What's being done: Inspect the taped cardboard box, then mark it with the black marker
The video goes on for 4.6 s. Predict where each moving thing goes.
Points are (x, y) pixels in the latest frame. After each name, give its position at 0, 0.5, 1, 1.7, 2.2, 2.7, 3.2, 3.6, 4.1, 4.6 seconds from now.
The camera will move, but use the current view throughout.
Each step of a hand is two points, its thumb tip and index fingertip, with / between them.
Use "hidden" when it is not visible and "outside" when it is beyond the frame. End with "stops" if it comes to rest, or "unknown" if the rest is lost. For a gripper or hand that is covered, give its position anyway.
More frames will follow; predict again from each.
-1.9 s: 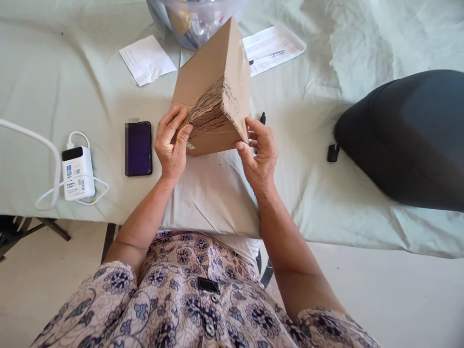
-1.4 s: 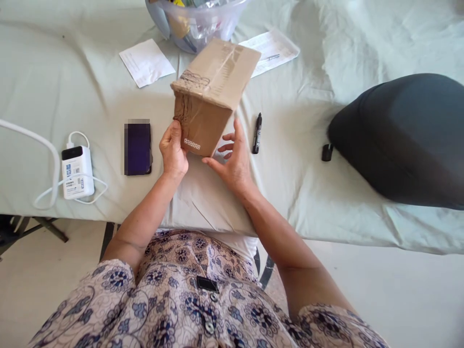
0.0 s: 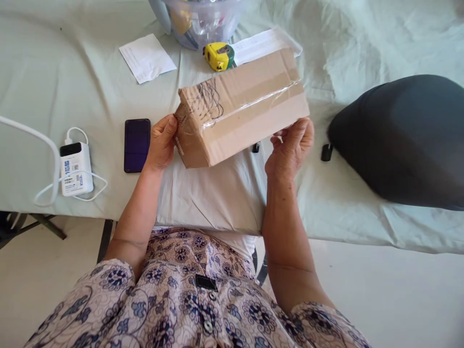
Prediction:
left hand: (173, 117)/(185, 121) (169, 115)/(178, 117) (160, 114)/(183, 97) (212, 152)/(179, 103) (207, 144)/(184, 107) (196, 131)/(177, 102) (189, 132)/(177, 99) (192, 127)/(167, 90) (223, 155)/(202, 109) (228, 157)/(214, 120)
right hand: (301, 119)/(278, 127) (269, 123)/(261, 117) (269, 125)/(262, 120) (218, 146)/(268, 109) (241, 136)/(275, 116) (253, 133)/(258, 129) (268, 132)/(259, 130) (237, 140)/(253, 117) (222, 151)/(233, 127) (255, 126)/(252, 144)

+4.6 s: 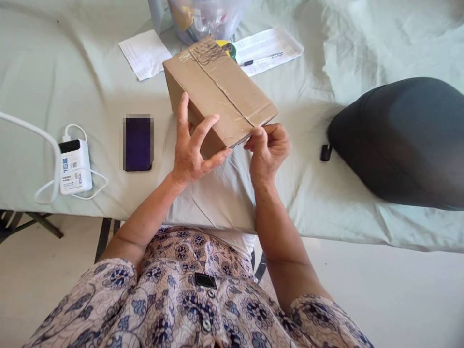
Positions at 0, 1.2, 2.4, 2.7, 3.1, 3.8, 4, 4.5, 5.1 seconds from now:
left hand: (230, 156)/(216, 118) (192, 135)/(185, 109) (180, 117)/(177, 113) (183, 118)/(179, 118) (206, 131)/(185, 122) (214, 139)/(187, 124) (219, 142)/(183, 115) (209, 135)/(185, 113) (210, 137)/(173, 95)
right hand: (259, 125)/(254, 143) (238, 133)/(237, 131) (242, 134)/(252, 112) (225, 143)/(259, 105) (221, 144)/(268, 102) (222, 143)/(264, 108) (216, 147)/(252, 118) (238, 138)/(250, 123) (222, 149)/(217, 137)

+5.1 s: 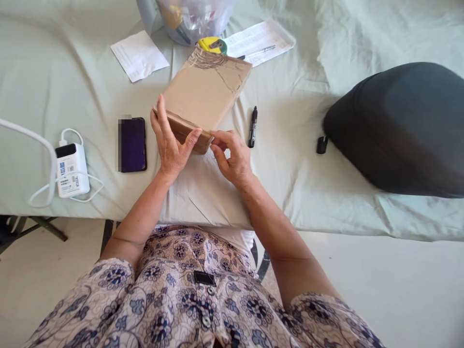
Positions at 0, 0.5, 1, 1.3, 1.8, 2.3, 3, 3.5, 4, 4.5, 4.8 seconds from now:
left hand: (201, 135)/(163, 96) (210, 136)/(193, 111) (198, 133)/(191, 121) (207, 135)/(192, 125) (193, 128)/(185, 117) (173, 118)/(157, 101) (187, 132)/(161, 111) (206, 135)/(156, 102) (195, 129)/(154, 95) (198, 129)/(169, 106) (190, 124)/(165, 112)
right hand: (214, 147)/(208, 135) (216, 141)/(206, 125) (232, 126)/(254, 101) (223, 133)/(250, 106) (258, 122)/(255, 112) (243, 125)/(242, 111) (237, 138)/(236, 129) (217, 138)/(250, 116) (230, 134)/(244, 116) (227, 132)/(259, 107) (228, 129)/(249, 118)

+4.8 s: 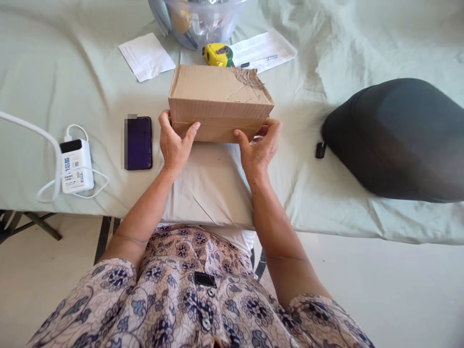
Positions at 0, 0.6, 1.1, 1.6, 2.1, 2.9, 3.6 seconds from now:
left hand: (199, 124)/(173, 112) (182, 113)/(178, 115) (204, 106)/(204, 79) (201, 94)/(196, 89) unknown
right hand: (234, 131)/(254, 121) (270, 118)/(263, 101) (220, 103)/(213, 93) (218, 97)/(213, 91) (216, 115)/(211, 95) (248, 73)/(240, 69) (296, 71)/(282, 72)

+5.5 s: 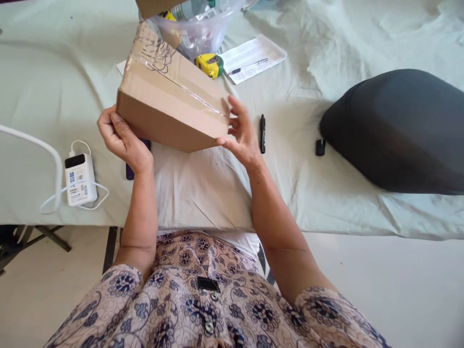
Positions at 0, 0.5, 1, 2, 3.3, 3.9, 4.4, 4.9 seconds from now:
right hand: (220, 145)/(226, 95) (251, 121)/(243, 98) (269, 108)/(259, 101) (215, 128)/(237, 119) (204, 140)/(204, 135) (234, 123)/(233, 120) (224, 130)/(227, 114) (212, 143)/(216, 120)

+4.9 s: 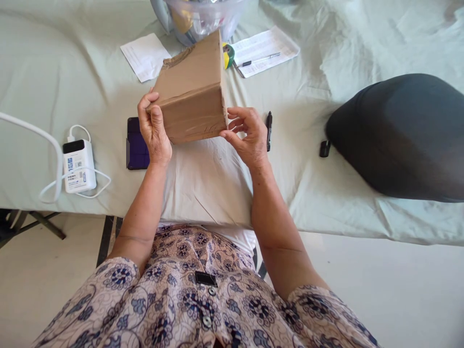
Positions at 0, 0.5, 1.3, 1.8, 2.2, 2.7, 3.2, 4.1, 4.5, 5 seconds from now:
left hand: (151, 114)/(157, 98) (164, 114)/(168, 104) (199, 133)/(180, 99) (210, 143)/(194, 109) (188, 137)/(184, 105) (166, 124)/(171, 100) (180, 122)/(176, 102) (203, 132)/(190, 97) (206, 134)/(201, 102) (179, 122)/(187, 102)
right hand: (219, 136)/(224, 112) (217, 137)/(223, 127) (209, 138)/(201, 130) (223, 124)/(221, 115) (272, 106)/(269, 99) (278, 105)/(258, 114) (277, 110)/(267, 95) (243, 118)/(236, 115) (270, 112)/(253, 94) (264, 109)/(238, 117)

